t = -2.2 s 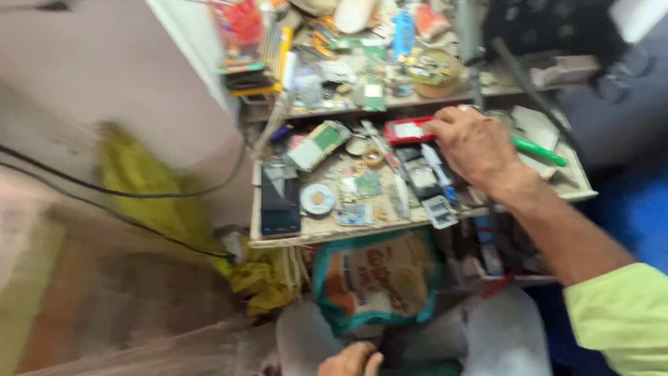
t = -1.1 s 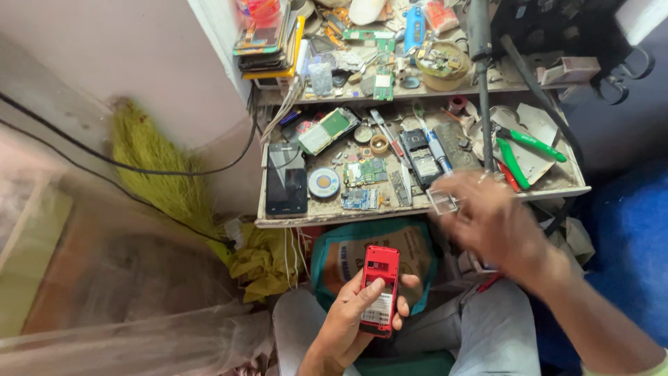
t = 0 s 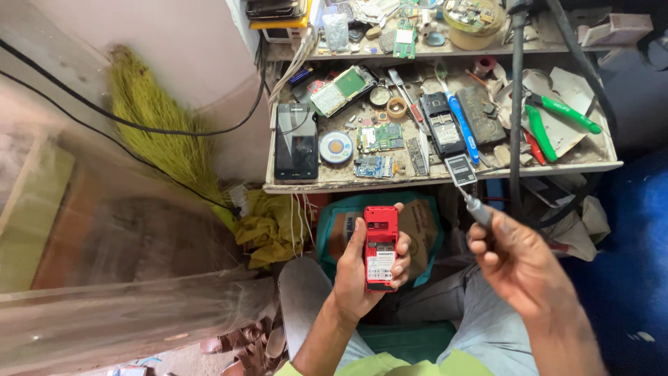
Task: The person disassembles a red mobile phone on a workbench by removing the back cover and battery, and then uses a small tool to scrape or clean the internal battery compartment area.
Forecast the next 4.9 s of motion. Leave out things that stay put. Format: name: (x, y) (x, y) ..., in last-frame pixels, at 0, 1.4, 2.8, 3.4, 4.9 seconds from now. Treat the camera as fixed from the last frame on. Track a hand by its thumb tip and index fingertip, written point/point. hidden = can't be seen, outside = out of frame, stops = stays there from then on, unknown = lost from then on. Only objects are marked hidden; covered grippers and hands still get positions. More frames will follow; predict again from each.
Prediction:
red mobile phone: (381, 248) (381, 255) (387, 264) (385, 267) (373, 260)
small grey screwdriver: (481, 213) (467, 244) (422, 249) (412, 246) (403, 246)
left hand: (356, 219)/(399, 207) (355, 227)/(393, 211) (375, 246)/(388, 219) (374, 248)/(386, 222) (366, 250)/(376, 220)
right hand: (503, 219)/(477, 215) (482, 254)/(472, 245) (426, 260)/(423, 237) (406, 252)/(408, 236) (390, 256)/(406, 243)

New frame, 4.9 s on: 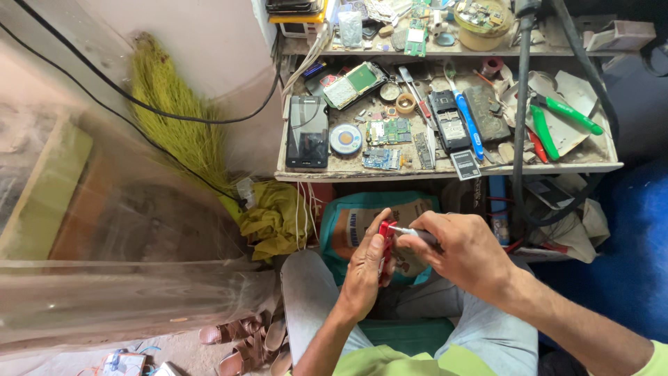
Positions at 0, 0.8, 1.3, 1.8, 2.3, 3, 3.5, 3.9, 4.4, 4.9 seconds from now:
red mobile phone: (384, 249) (386, 246) (383, 233) (381, 234) (380, 236) (384, 229) (384, 223) (380, 217) (356, 244) (358, 254)
small grey screwdriver: (415, 234) (417, 228) (415, 212) (406, 208) hidden hidden (416, 193) (415, 174) hidden hidden
left hand: (379, 238)/(388, 211) (377, 231)/(387, 208) (372, 217)/(379, 193) (369, 216)/(378, 193) (370, 218)/(379, 196) (372, 210)/(381, 188) (370, 200)/(381, 180) (359, 192)/(383, 178) (331, 222)/(370, 231) (334, 232)/(369, 231)
right hand: (402, 243)/(418, 232) (404, 235)/(413, 226) (398, 220)/(415, 201) (395, 205)/(408, 208) (395, 211)/(405, 214) (400, 205)/(403, 200) (399, 200)/(408, 188) (400, 181)/(406, 172) (378, 165)/(368, 156) (361, 164)/(368, 164)

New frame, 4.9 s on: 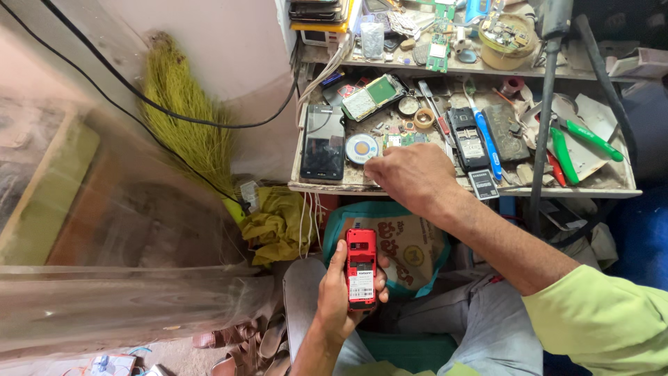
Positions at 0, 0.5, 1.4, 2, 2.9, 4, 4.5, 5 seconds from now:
red mobile phone: (361, 268) (361, 272) (361, 276) (363, 277) (366, 275) (379, 274) stops
small grey screwdriver: hidden hidden hidden hidden (449, 155) (439, 249) (423, 251) (430, 253)
left hand: (337, 244)/(373, 245) (339, 246)/(375, 248) (339, 250)/(375, 264) (342, 250)/(379, 265) (346, 247)/(384, 265) (357, 245)/(388, 227) (365, 254)/(386, 234) (358, 251)/(385, 232)
right hand: (370, 175)/(376, 176) (369, 176)/(376, 177) (423, 151)/(433, 132) (419, 151)/(432, 128) (446, 161)/(454, 151) (424, 254)/(427, 238) (423, 264)/(418, 248) (419, 264)/(414, 242)

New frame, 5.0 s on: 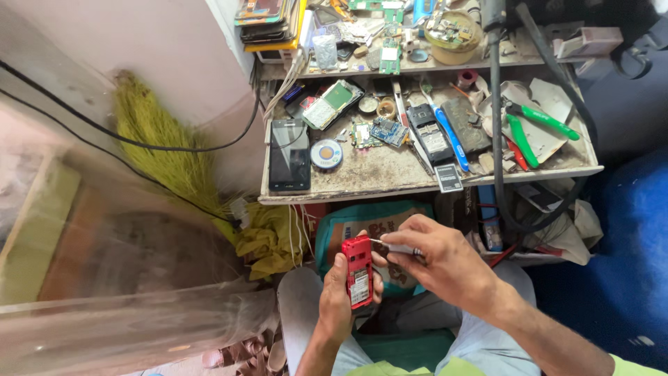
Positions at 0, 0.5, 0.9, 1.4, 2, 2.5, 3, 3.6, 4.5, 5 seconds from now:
red mobile phone: (359, 274) (358, 271) (361, 271) (368, 270) (367, 270) (371, 263) (376, 255) (375, 258) (367, 249) (370, 238)
small grey screwdriver: (402, 249) (403, 242) (407, 243) (408, 243) (404, 242) (408, 239) (414, 232) (415, 230) (408, 223) (409, 217)
left hand: (336, 256)/(363, 234) (333, 251)/(365, 232) (339, 252)/(367, 231) (348, 251)/(378, 237) (349, 248)/(377, 235) (358, 243)/(381, 231) (360, 235)/(385, 222) (362, 237)/(385, 225) (351, 229)/(375, 210) (363, 230)/(373, 204)
right hand: (392, 261)/(386, 240) (390, 252)/(394, 236) (395, 253)/(396, 237) (397, 251)/(400, 236) (393, 251)/(393, 236) (397, 244)/(402, 229) (404, 238)/(409, 223) (403, 233)/(407, 225) (396, 233)/(392, 217) (399, 219)/(399, 211)

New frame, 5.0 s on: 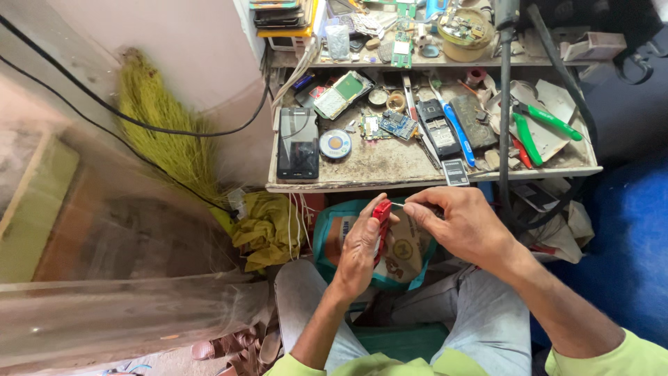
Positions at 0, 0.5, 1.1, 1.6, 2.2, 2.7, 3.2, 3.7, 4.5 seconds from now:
red mobile phone: (380, 229) (367, 231) (371, 232) (368, 229) (362, 238) (366, 240) (365, 237) (365, 238) (362, 223)
small grey screwdriver: (421, 209) (422, 204) (412, 209) (412, 211) (420, 214) (406, 214) (404, 218) (394, 219) (400, 206)
left hand: (374, 219)/(383, 194) (346, 207)/(377, 192) (355, 215)/(378, 195) (358, 226)/(371, 197) (337, 215)/(370, 199) (339, 219)/(375, 203) (352, 228)/(369, 203) (356, 226)/(368, 204) (353, 219)/(362, 192)
right hand: (411, 210)/(410, 202) (413, 214)/(419, 197) (406, 216)/(401, 200) (403, 216)/(404, 206) (410, 221)/(416, 205) (397, 222)/(399, 205) (393, 225)/(397, 208) (387, 226)/(407, 225) (387, 217)/(403, 204)

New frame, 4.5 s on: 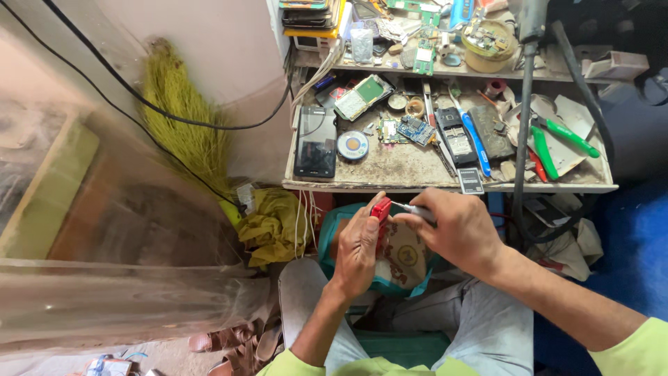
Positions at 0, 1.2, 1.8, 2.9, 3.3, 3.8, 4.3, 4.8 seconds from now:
red mobile phone: (380, 225) (372, 191) (369, 178) (358, 182) (309, 213) (320, 207) (349, 188) (369, 196)
small grey screwdriver: (417, 211) (395, 172) (395, 157) (401, 154) (400, 168) (399, 188) (398, 209) (396, 216)
left hand: (372, 220)/(381, 195) (366, 183)/(381, 180) (363, 167)/(376, 156) (346, 163)/(369, 166) (276, 198)/(310, 181) (290, 191)/(322, 174) (313, 174)/(361, 160) (331, 175)/(387, 168)
right hand: (404, 221)/(421, 209) (398, 173)/(415, 187) (396, 150)/(400, 171) (399, 157)/(399, 157) (378, 163)/(380, 160) (373, 152)/(375, 151) (402, 227)/(399, 200) (383, 224)/(380, 205)

